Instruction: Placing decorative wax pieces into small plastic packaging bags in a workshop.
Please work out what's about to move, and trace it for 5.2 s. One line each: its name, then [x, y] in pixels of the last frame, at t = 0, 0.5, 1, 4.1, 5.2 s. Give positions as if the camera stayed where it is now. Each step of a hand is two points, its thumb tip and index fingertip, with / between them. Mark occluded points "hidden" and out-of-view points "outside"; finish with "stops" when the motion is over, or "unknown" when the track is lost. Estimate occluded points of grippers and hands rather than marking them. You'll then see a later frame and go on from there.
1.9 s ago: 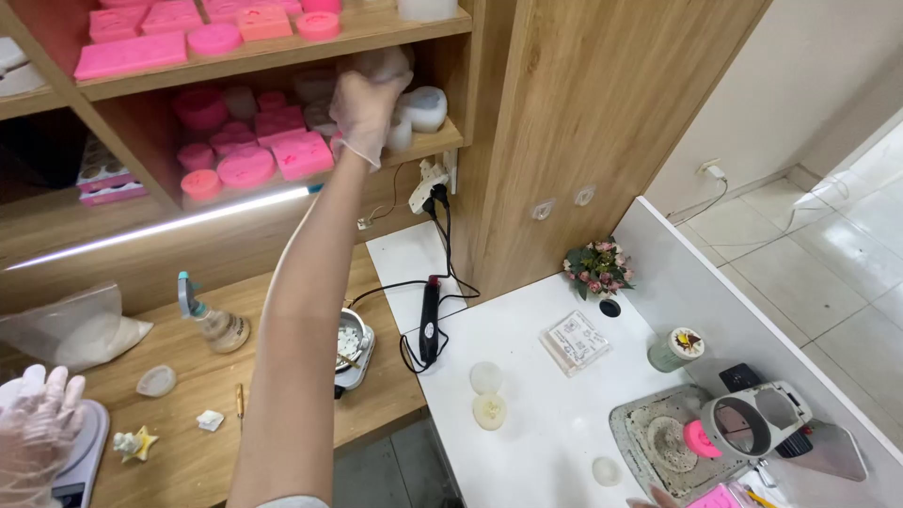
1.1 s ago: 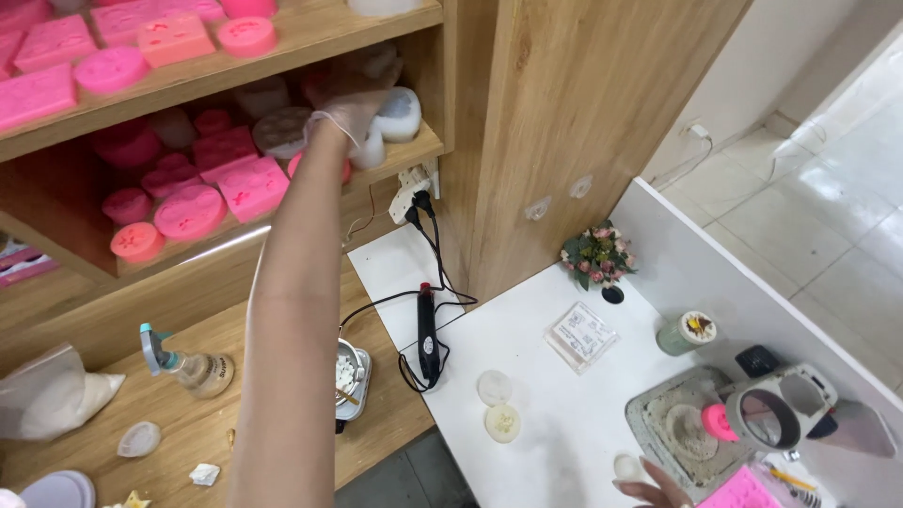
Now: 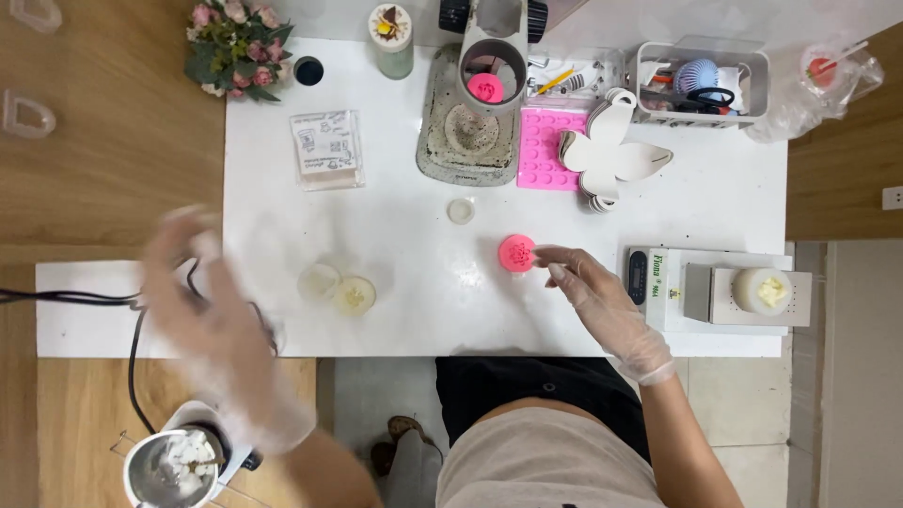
deep pink silicone mold: [485, 89] [499, 81] [520, 150] hidden hidden
cream round silicone mold: [354, 295] [354, 295] [354, 295] [354, 295] [311, 321]
left hand: [209, 248]/[194, 215] [529, 110]/[488, 77] [538, 174]/[508, 131] outside [336, 312]/[286, 344]
right hand: [550, 268]/[538, 254] [607, 324]/[594, 318] [586, 289]/[573, 282] [517, 384]/[499, 369] [533, 383]/[522, 364]

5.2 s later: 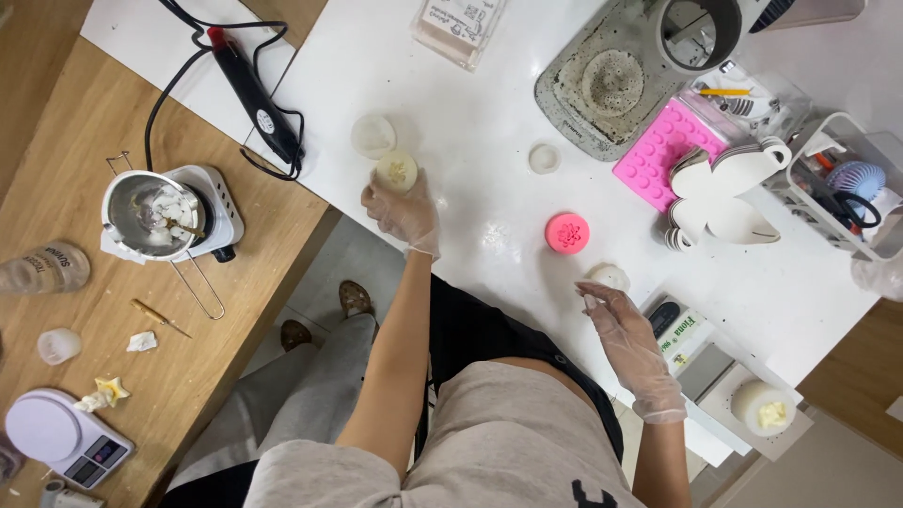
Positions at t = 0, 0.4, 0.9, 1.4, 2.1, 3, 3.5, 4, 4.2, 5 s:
pink round mold with flower pattern: [567, 233] [567, 233] [567, 233] [567, 233] [567, 233] [567, 233] [567, 233] [567, 233] [567, 233] [565, 259]
cream round silicone mold: [395, 172] [511, 180] [730, 284] [780, 304] [710, 336] [732, 387] [703, 367] [700, 348] [711, 352] [629, 319]
translucent round silicone mold: [372, 135] [372, 135] [372, 135] [372, 135] [454, 143] outside [630, 320] [569, 306] stops
left hand: [423, 173]/[368, 178] [524, 206]/[493, 159] [715, 323]/[748, 233] [475, 195]/[406, 171] [489, 150]/[440, 116] outside [653, 341]/[616, 292] [563, 326]/[577, 290] [563, 330]/[577, 278] [557, 277]/[575, 237]
right hand: [588, 303]/[579, 289] [597, 288]/[592, 266] [763, 311]/[752, 270] [804, 331]/[789, 300] [717, 353]/[704, 327] [763, 395]/[728, 366] [733, 372]/[698, 352] [701, 369]/[690, 340] [725, 366]/[707, 347] [636, 333]/[651, 319]

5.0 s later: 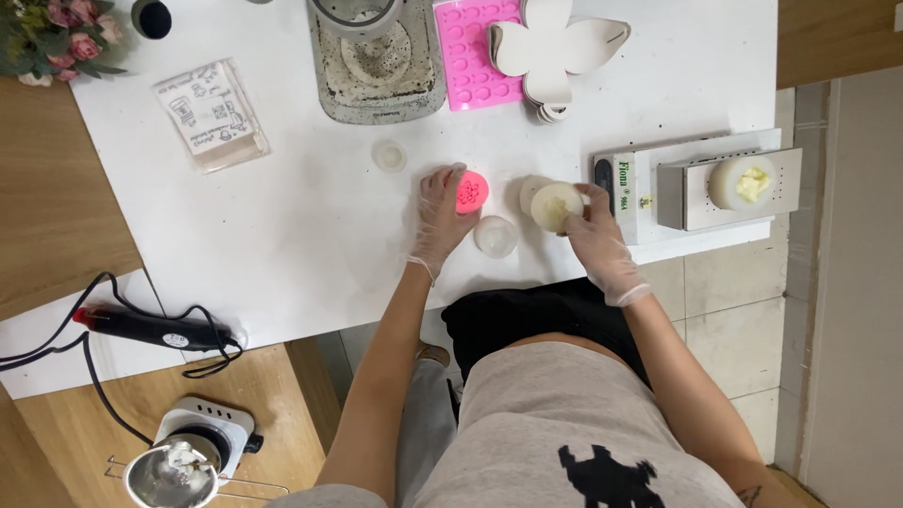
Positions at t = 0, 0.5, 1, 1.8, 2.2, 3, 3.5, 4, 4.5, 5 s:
pink round mold with flower pattern: [468, 190] [434, 205] [430, 203] [430, 203] [430, 203] [430, 203] [431, 198] [439, 203] [471, 207] [471, 207]
cream round silicone mold: [556, 206] [487, 168] stops
small translucent cup mold: [389, 155] [389, 155] [394, 146] [607, 114] [643, 134] [557, 226] [500, 198] [491, 198] [517, 201] [517, 201]
whitish round patterned mold: [532, 193] [536, 193] [539, 193] [549, 209] [551, 216] [542, 195] stops
left hand: [476, 210]/[461, 165] [448, 218]/[421, 181] [414, 159]/[381, 127] [614, 150]/[597, 67] [642, 179]/[636, 72] [521, 247]/[497, 198] [455, 210]/[409, 181] [462, 216]/[419, 188] [492, 215]/[450, 164] [568, 230]/[538, 169]
right hand: [569, 216]/[576, 190] [504, 168]/[493, 139] [544, 202]/[550, 166] [543, 222]/[560, 183] [550, 232]/[559, 193] [552, 246]/[553, 209] [499, 212]/[508, 183] [488, 212]/[510, 187] [622, 293]/[632, 267] [706, 252]/[745, 250]

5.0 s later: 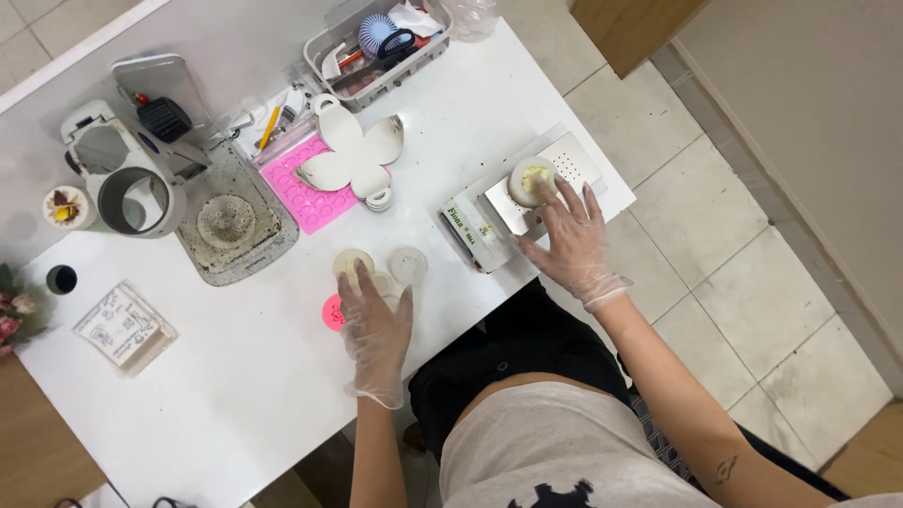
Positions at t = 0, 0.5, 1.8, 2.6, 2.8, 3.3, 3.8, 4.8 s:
left hand: [410, 290]/[355, 263] [464, 279]/[407, 262] [491, 250]/[445, 214] [493, 250]/[446, 216] [492, 248]/[446, 216] [494, 250]/[448, 213] [487, 262]/[441, 228] [425, 328]/[403, 338]
right hand: [520, 242]/[545, 223] [533, 241]/[548, 218] [533, 242]/[544, 220] [538, 239]/[550, 215] [555, 205]/[557, 179] [557, 176]/[561, 155] [558, 181]/[559, 173] [497, 172]/[497, 170]

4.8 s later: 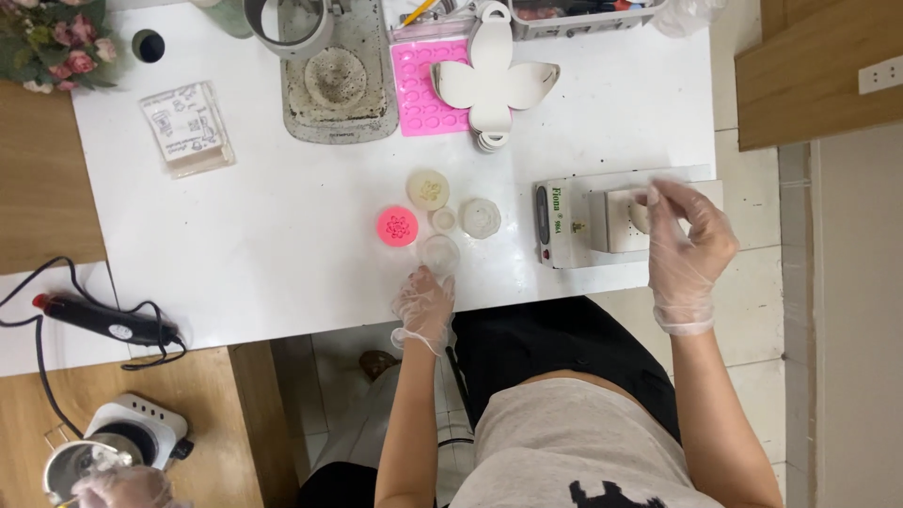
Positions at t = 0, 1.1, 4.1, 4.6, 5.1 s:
translucent round silicone mold: [439, 254] [580, 334] hidden hidden hidden
left hand: [449, 278]/[424, 274] [577, 319]/[542, 328] unknown
right hand: [650, 194]/[652, 191] [895, 185]/[869, 202] unknown

